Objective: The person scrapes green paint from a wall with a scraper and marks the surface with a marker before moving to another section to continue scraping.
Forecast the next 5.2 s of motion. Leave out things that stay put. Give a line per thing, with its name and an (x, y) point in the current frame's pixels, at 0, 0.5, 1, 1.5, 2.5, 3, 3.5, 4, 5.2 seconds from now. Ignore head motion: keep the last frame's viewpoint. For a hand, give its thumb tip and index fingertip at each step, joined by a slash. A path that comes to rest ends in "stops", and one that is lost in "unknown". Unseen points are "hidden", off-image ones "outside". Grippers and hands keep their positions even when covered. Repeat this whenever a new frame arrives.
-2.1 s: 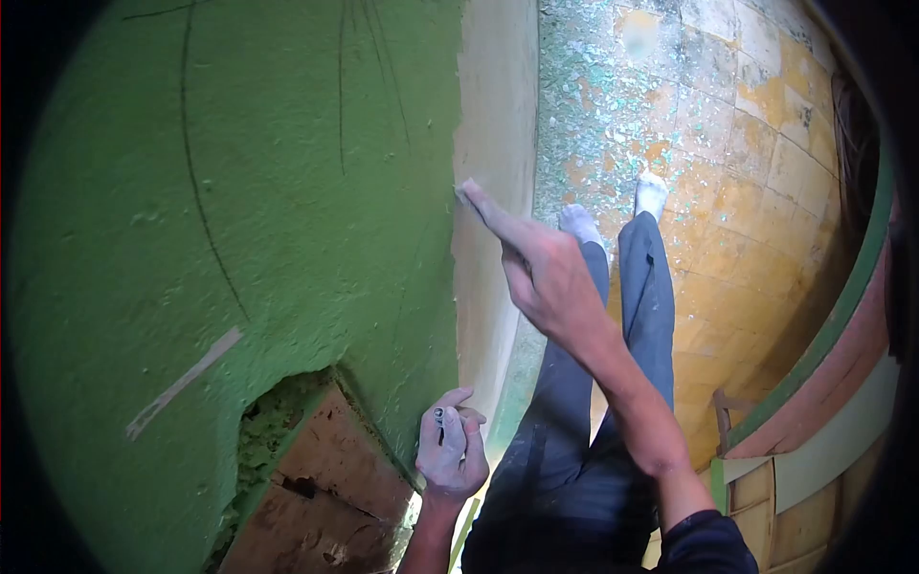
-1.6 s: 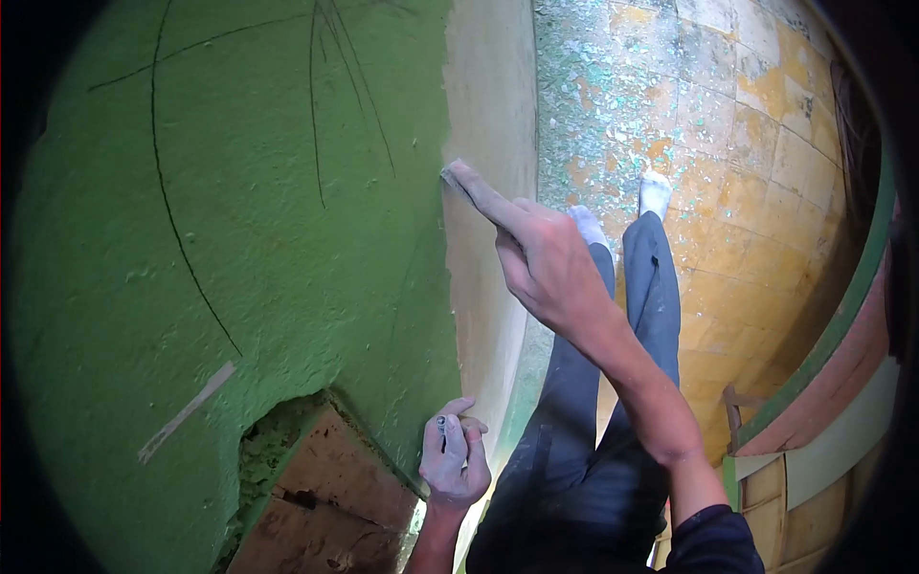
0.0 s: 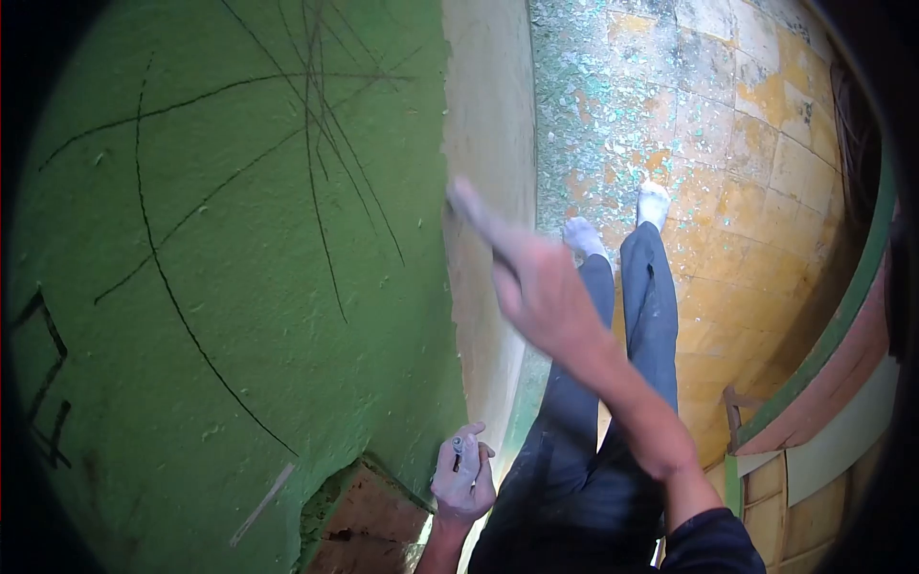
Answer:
metal scraper with teal handle: (501, 257) (502, 224) (497, 129) (508, 124) (519, 165) (516, 75) outside (543, 112) (515, 80)
white cigarette-like marker stick: (458, 448) (460, 449) (459, 447) (464, 446) (464, 444) (462, 442) (462, 440) (502, 390) (398, 355)
left hand: (472, 449)/(470, 424) (475, 450)/(474, 420) (474, 451)/(475, 422) (478, 451)/(483, 424) (480, 452)/(485, 424) (480, 452)/(483, 425) (481, 456)/(479, 423) (524, 403)/(517, 347) (433, 370)/(429, 278)
right hand: (510, 255)/(463, 182) (521, 242)/(467, 168) (518, 144)/(452, 63) (527, 136)/(457, 66) (517, 152)/(454, 78) (540, 98)/(468, 40) outside (534, 122)/(481, 41) (522, 91)/(452, 1)

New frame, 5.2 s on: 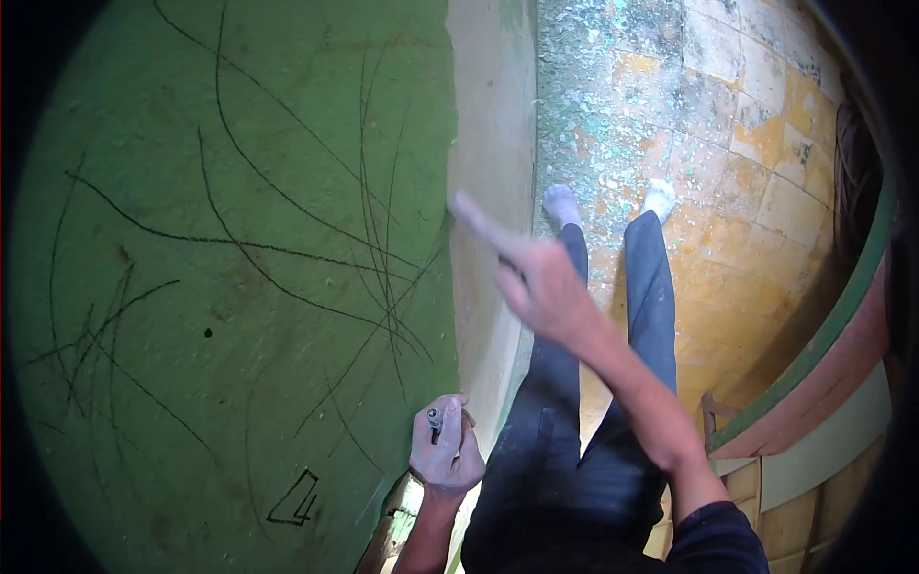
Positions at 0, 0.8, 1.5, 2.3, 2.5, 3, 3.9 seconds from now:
metal scraper with teal handle: (508, 260) (510, 230) (511, 177) (506, 219) (509, 149) (506, 78) (508, 56)
white cigarette-like marker stick: (434, 419) (435, 410) (438, 408) (439, 402) stops
left hand: (450, 419)/(452, 391) (451, 422)/(457, 389) (454, 412)/(457, 381) (459, 409)/(460, 371) (455, 411)/(458, 375) (456, 407)/(461, 369) (457, 405)/(461, 366)
right hand: (514, 255)/(468, 185) (515, 221)/(466, 152) (522, 193)/(464, 117) (516, 197)/(463, 120) (518, 176)/(463, 101) (523, 98)/(461, 31) (523, 66)/outside

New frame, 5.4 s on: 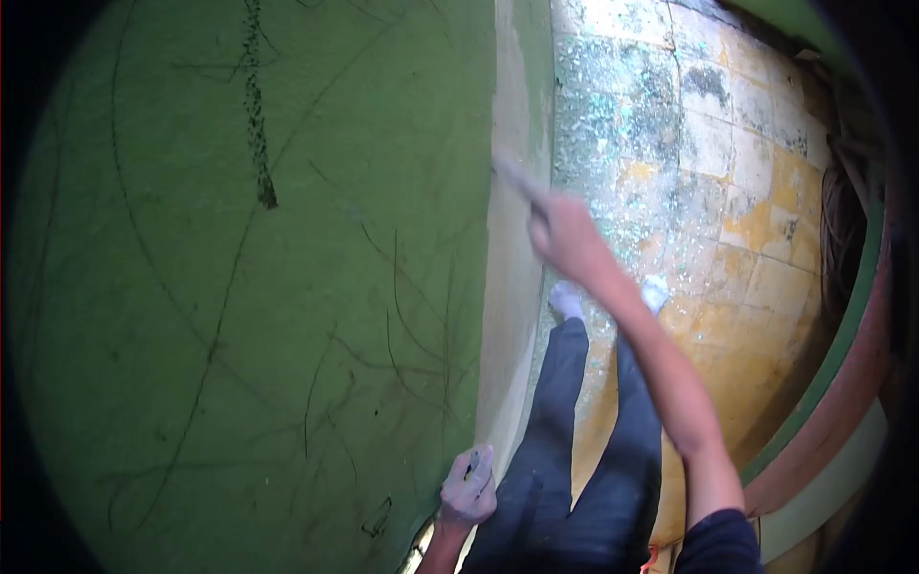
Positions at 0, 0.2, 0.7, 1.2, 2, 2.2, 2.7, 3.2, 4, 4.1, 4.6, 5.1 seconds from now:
metal scraper with teal handle: (537, 210) (558, 101) (734, 386) (651, 153) (540, 181) (543, 157) (546, 94) (540, 56) outside (628, 72) (619, 48) (549, 3)
white cigarette-like marker stick: (472, 462) (473, 453) (467, 437) (454, 369) (458, 344) (460, 347) (465, 344) (466, 342) (464, 333) (462, 328) (477, 281) (468, 219)
left hand: (477, 470)/(483, 445) (480, 464)/(486, 438) (488, 453)/(480, 417) (472, 376)/(471, 325) (475, 363)/(482, 290) (473, 368)/(484, 298) (477, 360)/(490, 287) (484, 358)/(491, 290) (482, 340)/(488, 273) (485, 347)/(487, 281) (500, 307)/(501, 232) (486, 259)/(499, 158)
right hand: (544, 194)/(504, 130) (553, 93)/(530, 46) (731, 381)/(727, 370) (641, 152)/(618, 109) (544, 187)/(511, 117) (556, 160)/(514, 100) (556, 118)/(512, 62) (551, 80)/(510, 21) outside (617, 63)/(627, 35) (610, 50)/(577, 14) (552, 12)/outside

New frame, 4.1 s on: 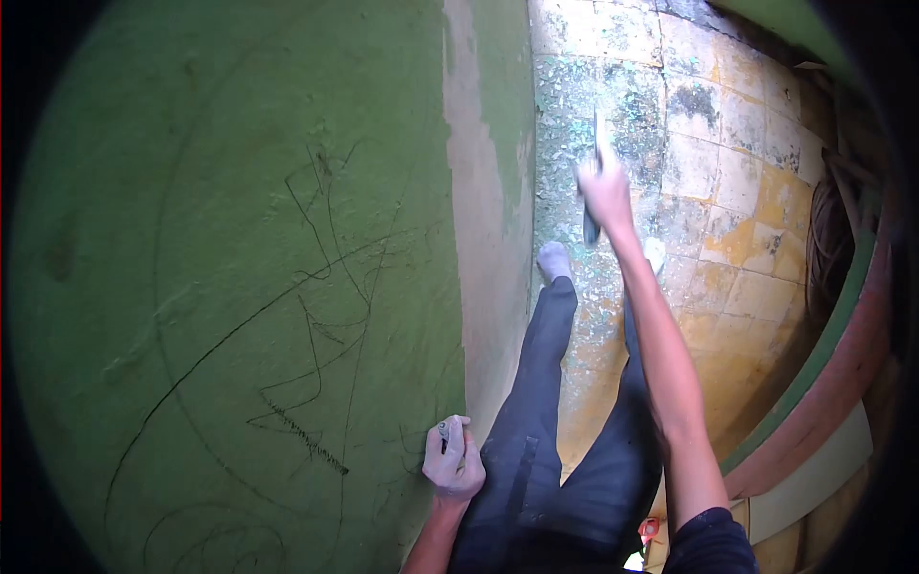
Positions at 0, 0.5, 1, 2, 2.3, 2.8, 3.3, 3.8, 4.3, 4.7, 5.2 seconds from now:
metal scraper with teal handle: (596, 172) (578, 194) (509, 149) (504, 69) (503, 67) (511, 25) (523, 71) (513, 103) (580, 190) (527, 198) (525, 189)
white cigarette-like marker stick: (444, 432) (449, 416) (439, 395) (440, 392) (442, 390) (445, 387) (442, 384) stops
left hand: (461, 435)/(456, 411) (466, 421)/(462, 390) (455, 401)/(456, 360) (456, 401)/(457, 356) (458, 397)/(459, 353) (461, 398)/(464, 352) (456, 394)/(456, 349) (460, 389)/(460, 344) (455, 388)/(460, 343) (456, 393)/(458, 349) (456, 387)/(459, 337)
right hand: (585, 167)/(601, 120) (566, 206)/(541, 143) (514, 151)/(469, 84) (510, 69)/(462, 20) (508, 50)/outside (514, 31)/(484, 4) (516, 70)/(492, 45) (508, 93)/(489, 60) (566, 189)/(573, 166) (521, 212)/(504, 166) (528, 188)/(504, 145)

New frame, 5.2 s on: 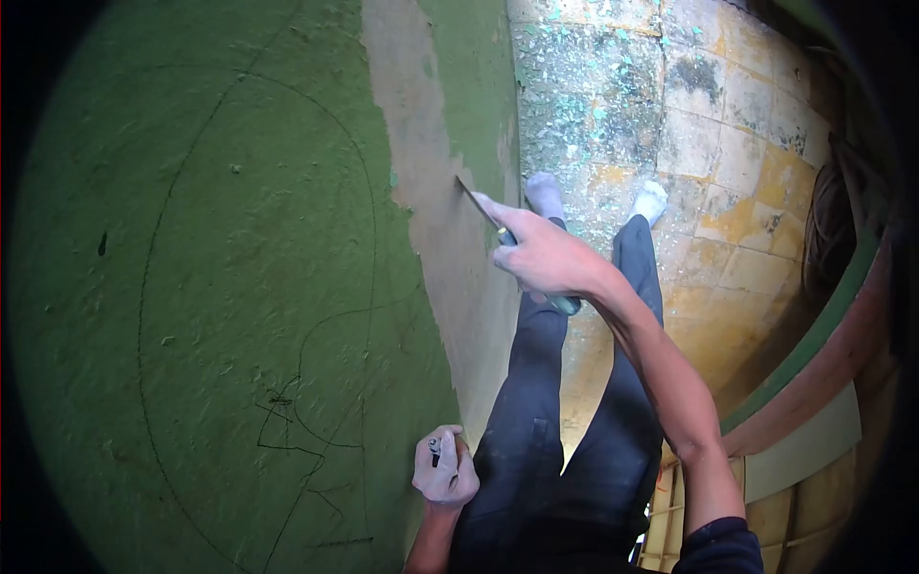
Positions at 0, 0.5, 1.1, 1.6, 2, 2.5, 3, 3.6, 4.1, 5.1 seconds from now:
metal scraper with teal handle: (507, 237) (510, 220) (508, 181) (503, 157) (520, 211) (501, 183) (500, 169) (484, 300) (475, 183) (447, 88)
right hand: (510, 239)/(481, 179) (512, 230)/(474, 167) (512, 200)/(476, 139) (513, 170)/(468, 100) (520, 220)/(491, 163) (487, 190)/(465, 135) (503, 177)/(466, 115) (479, 286)/(453, 223) (470, 219)/(442, 143) (460, 130)/(423, 52)

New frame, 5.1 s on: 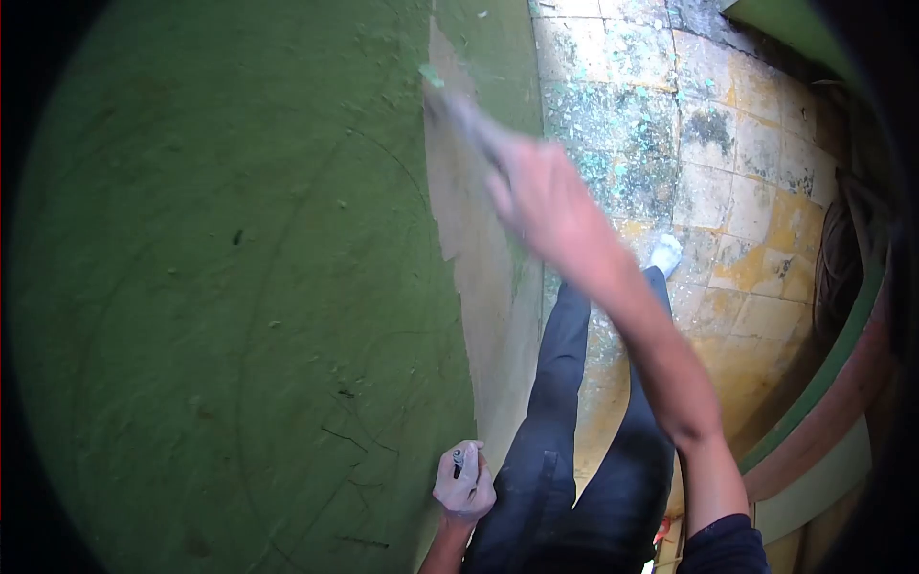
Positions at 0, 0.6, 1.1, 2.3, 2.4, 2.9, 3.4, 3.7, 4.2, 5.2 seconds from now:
metal scraper with teal handle: (494, 158) (498, 58) (495, 160) (484, 135) (483, 180) (738, 396) (796, 478) (870, 345) outside (516, 46)
white cigarette-like marker stick: (458, 459) (461, 455) (459, 458) (454, 459) (456, 460) (477, 458) (547, 442) (564, 402) (488, 510) hidden
left hand: (473, 460)/(470, 438) (476, 458)/(474, 433) (474, 457)/(472, 435) (472, 460)/(469, 440) (472, 463)/(470, 442) (483, 469)/(467, 430) (556, 448)/(555, 438) (583, 411)/(580, 394) outside/(469, 364) (421, 112)/(454, 185)
right hand: (502, 192)/(476, 126) (495, 82)/(442, 21) (495, 143)/(454, 78) (492, 133)/(430, 61) (493, 131)/(427, 64) (733, 387)/(737, 367) (793, 476)/(795, 474) (867, 384)/(880, 311) unknown

